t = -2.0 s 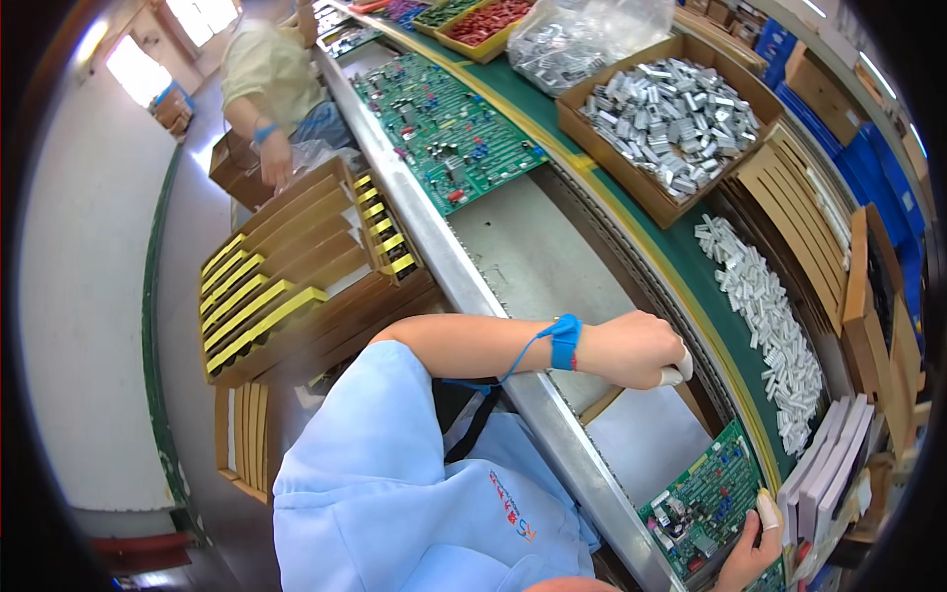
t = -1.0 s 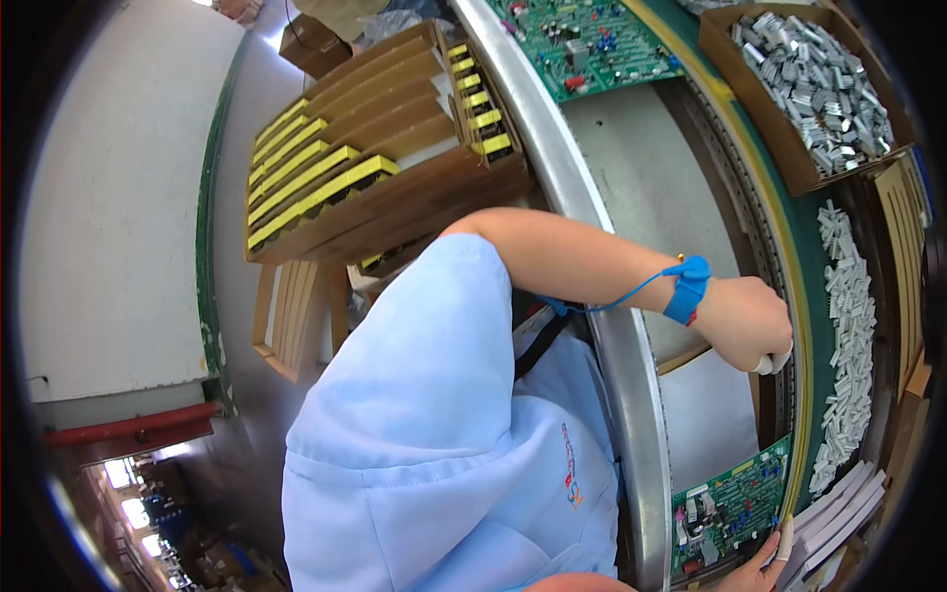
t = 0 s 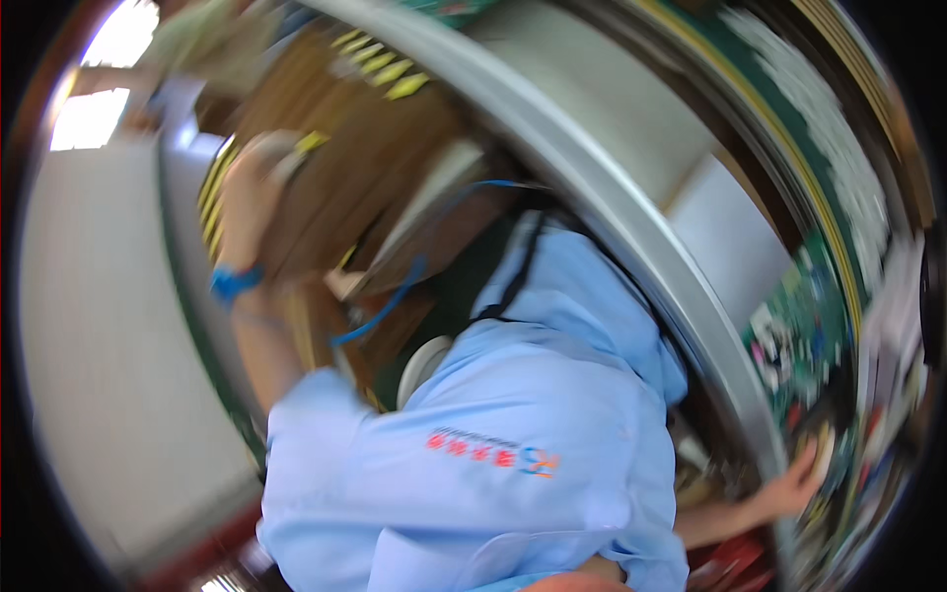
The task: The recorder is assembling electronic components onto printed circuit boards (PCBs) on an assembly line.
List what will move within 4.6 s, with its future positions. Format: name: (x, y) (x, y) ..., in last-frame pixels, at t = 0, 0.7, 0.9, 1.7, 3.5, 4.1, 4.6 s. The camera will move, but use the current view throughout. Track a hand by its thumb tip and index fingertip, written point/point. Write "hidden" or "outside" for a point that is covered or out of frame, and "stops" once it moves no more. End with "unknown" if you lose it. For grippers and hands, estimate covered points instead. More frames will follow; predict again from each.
yellow and black transformer: hidden (271, 149) (263, 145) (766, 230) (760, 335) (763, 330) (765, 325)
left hand: (293, 159)/(292, 144) (271, 165)/(273, 136) (261, 156)/(267, 130) (777, 268)/(792, 218) (751, 322)/(827, 345) (755, 324)/(825, 349) (756, 324)/(826, 338)
right hand: (813, 445)/(828, 437) (761, 417)/(799, 435) (764, 415)/(801, 428) (762, 408)/(796, 410) (786, 422)/(796, 428) stops

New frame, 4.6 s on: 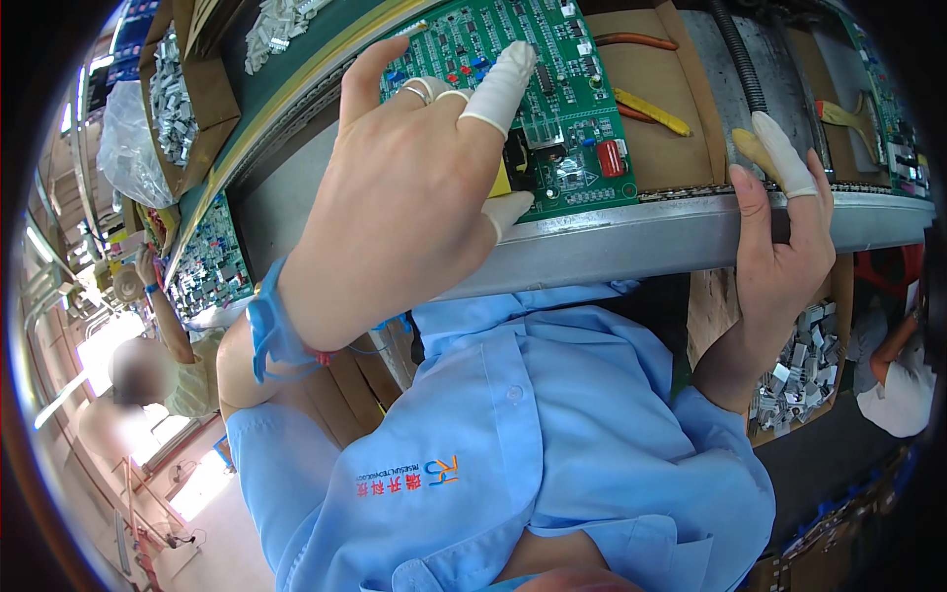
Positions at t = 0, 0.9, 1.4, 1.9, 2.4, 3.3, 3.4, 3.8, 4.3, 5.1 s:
green circuit board: (511, 111) (511, 111) (511, 111) (511, 111) (511, 111) (445, 109) (463, 111) (564, 74) (816, 67) hidden
small black component: hidden hidden hidden (432, 135) (451, 159) (443, 137) (443, 137) (443, 137) hidden hidden
left hand: (488, 189)/(549, 54) (487, 201)/(459, 34) (328, 193)/(269, 131) (312, 173)/(277, 131) (305, 196)/(269, 155) (306, 183)/(282, 146) (303, 180)/(281, 145) (308, 178)/(291, 144) (314, 175)/(309, 139) (318, 173)/(313, 137)

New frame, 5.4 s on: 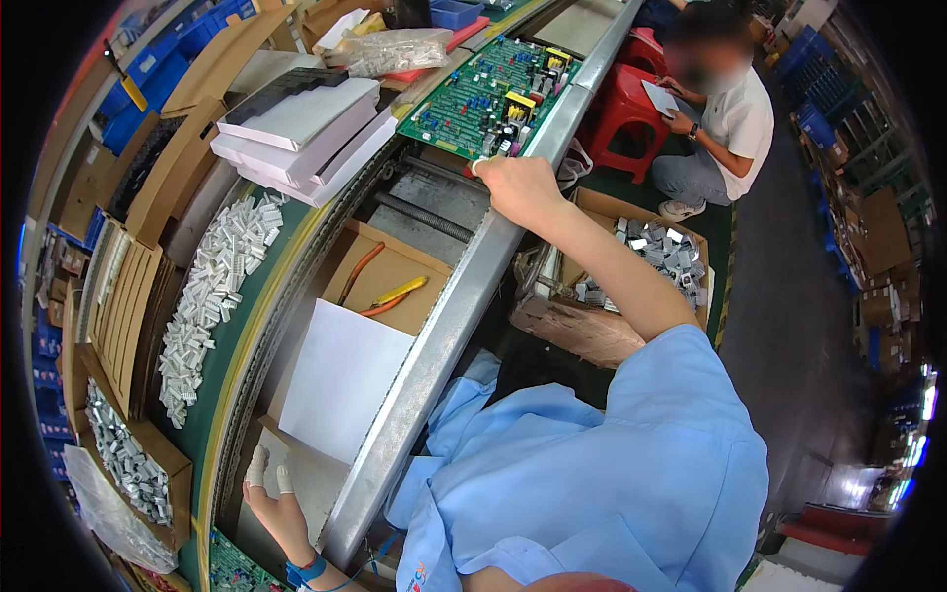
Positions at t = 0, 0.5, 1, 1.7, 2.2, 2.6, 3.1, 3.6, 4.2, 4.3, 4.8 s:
green circuit board: (471, 115) (492, 90) stops
green circuit board: (237, 571) (237, 571) (237, 571) (237, 571) (237, 571) (259, 562) (268, 567) (265, 566) (281, 502) (288, 481) (315, 412)
green circuit board: (525, 68) (536, 54) (528, 45) stops
white plastic connector: hidden hidden hidden hidden hidden hidden hidden (233, 280) (221, 310) (218, 315) (203, 342)
left hand: (280, 471)/(259, 450) (280, 472)/(260, 451) (280, 473)/(260, 452) (294, 453)/(273, 437) (242, 581)/(223, 568) (245, 586)/(225, 574) (245, 587)/(221, 576) (257, 585)/(231, 575) (266, 536)/(236, 519) (271, 520)/(238, 500) (211, 421)/(202, 410)
right hand: (495, 181)/(491, 181) (518, 146)/(511, 142) (518, 144)/(514, 140) (536, 120)/(525, 109) (557, 97)/(550, 85) (516, 87)/(503, 78) (342, 179)/(319, 181) (251, 275)/(237, 282) (228, 311)/(229, 304) (227, 312)/(228, 306) (213, 350)/(212, 339)

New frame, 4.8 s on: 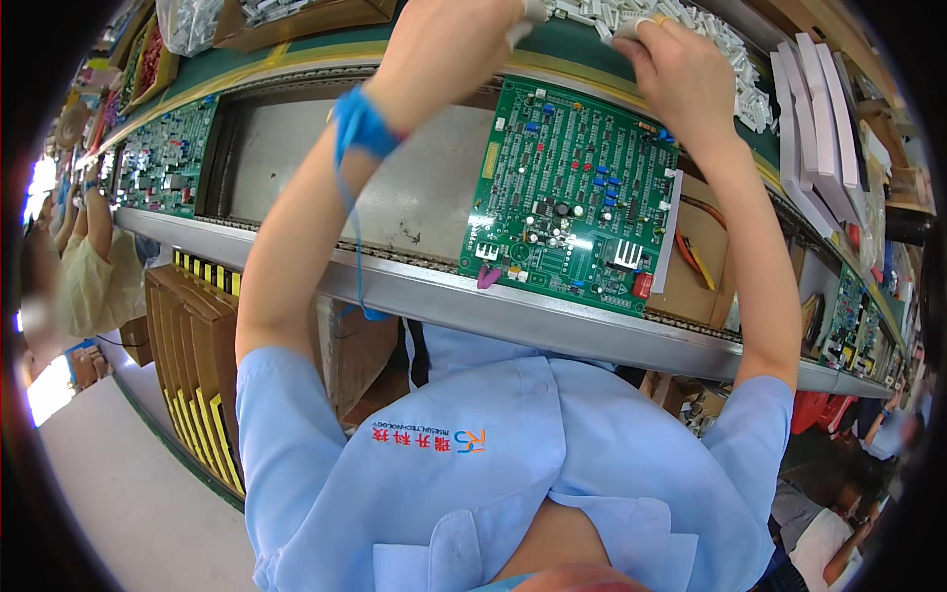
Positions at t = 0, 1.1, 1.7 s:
left hand: (510, 38)/(522, 22) (471, 7)/outside outside
right hand: (619, 45)/(630, 43) (782, 76)/(780, 66) (859, 153)/(864, 137)

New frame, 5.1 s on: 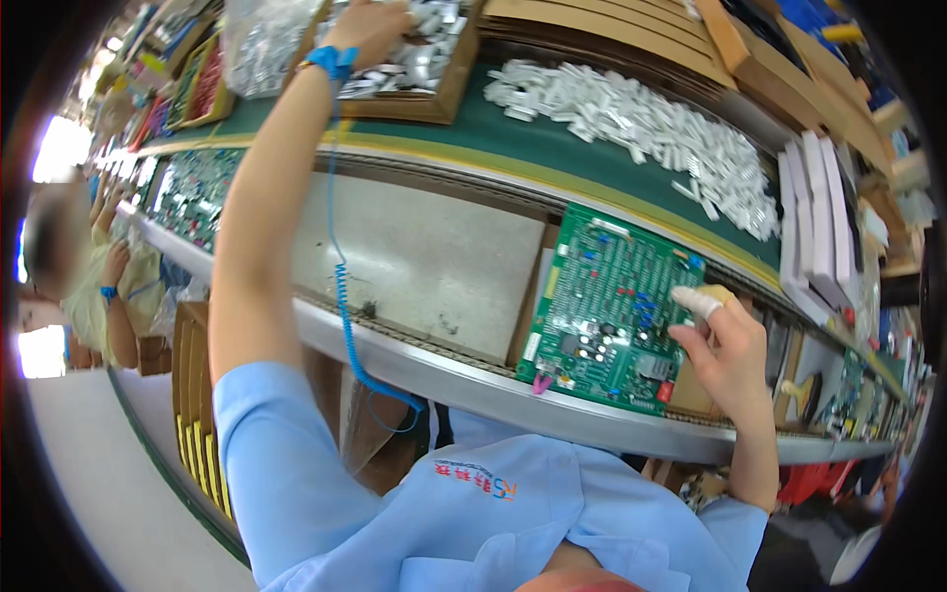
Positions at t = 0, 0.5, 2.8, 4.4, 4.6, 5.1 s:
white plastic connector: hidden hidden (701, 330) (600, 383) (603, 396) (603, 396)
left hand: (382, 34)/(403, 26) (384, 35)/(390, 35) (565, 323)/(622, 308) (558, 215)/(565, 188) (536, 245)/(552, 215) (539, 258)/(557, 228)
right hand: (676, 332)/(681, 295) (741, 274)/(744, 249) (639, 282)/(637, 245) (614, 391)/(612, 375) (680, 317)/(690, 281) (753, 60)/(758, 52)

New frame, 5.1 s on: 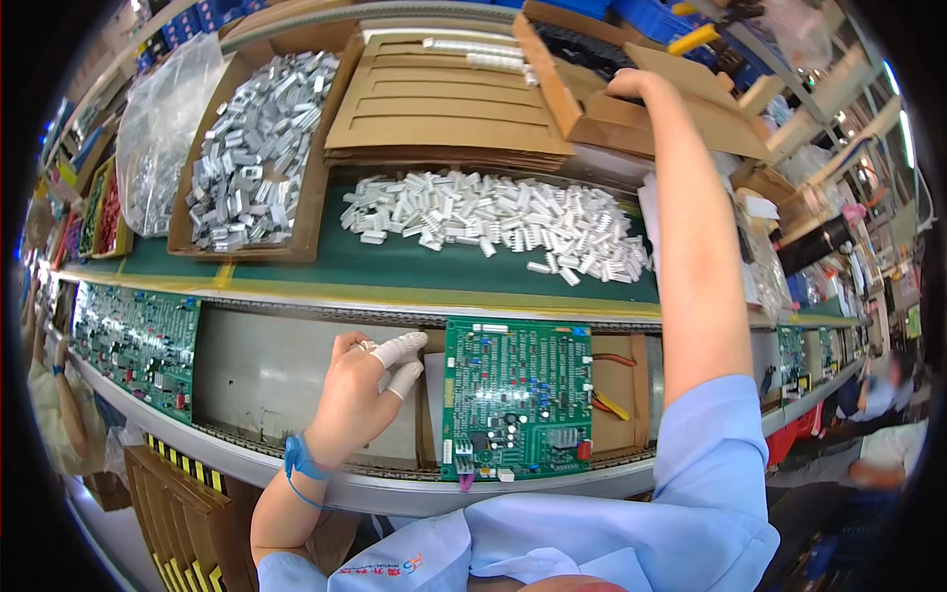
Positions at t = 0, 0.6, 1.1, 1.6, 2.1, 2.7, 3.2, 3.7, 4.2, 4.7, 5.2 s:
black cylindrical capacitor: hidden (589, 83) (624, 65) (550, 413) (506, 454) (496, 451) stops
aluminium heat sink with black transistor: hidden hidden hidden hidden hidden hidden (677, 504) (702, 484) (737, 450) (657, 297) (598, 390)
left hand: (412, 368)/(421, 339) (429, 387)/(443, 359) (417, 382)/(428, 351) (409, 343)/(415, 321) (412, 361)/(420, 340) (374, 349)/(374, 327) (369, 316)/(375, 293) (385, 328)/(387, 305) (390, 362)/(397, 340) (186, 557)/(181, 549) (179, 562)/(169, 550)
right hand: (604, 97)/(611, 85) (599, 89)/(600, 84) (643, 72)/(630, 61) (558, 418)/(541, 405) (525, 455)/(512, 442) (555, 440)/(547, 420) (674, 507)/(677, 500) (655, 497)/(660, 499) (756, 451)/(748, 425) (663, 310)/(650, 283) (610, 402)/(581, 366)

